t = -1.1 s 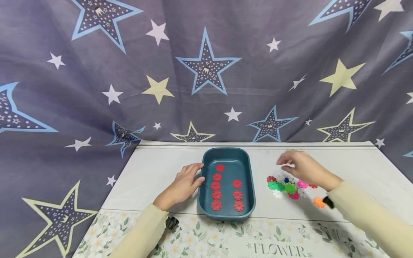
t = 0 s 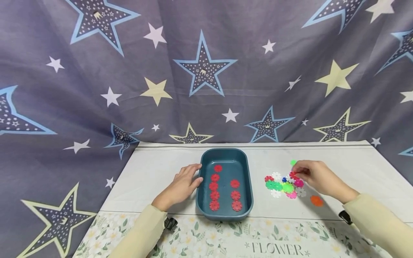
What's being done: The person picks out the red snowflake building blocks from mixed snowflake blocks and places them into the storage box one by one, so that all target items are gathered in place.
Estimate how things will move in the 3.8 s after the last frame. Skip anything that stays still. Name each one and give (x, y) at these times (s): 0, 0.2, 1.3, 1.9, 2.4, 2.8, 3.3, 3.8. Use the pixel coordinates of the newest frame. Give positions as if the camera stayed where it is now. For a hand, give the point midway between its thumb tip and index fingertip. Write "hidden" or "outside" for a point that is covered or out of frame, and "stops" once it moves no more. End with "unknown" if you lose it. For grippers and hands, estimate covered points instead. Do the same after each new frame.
red snowflake block: (294, 175) (274, 171) (234, 177) stops
red snowflake block: (269, 179) (269, 179) (269, 179) (269, 179) (269, 180) (269, 176) (259, 161) (230, 168)
right hand: (288, 175) (269, 170) (230, 171) (245, 163) (264, 183) (265, 177) (253, 160) (228, 163)

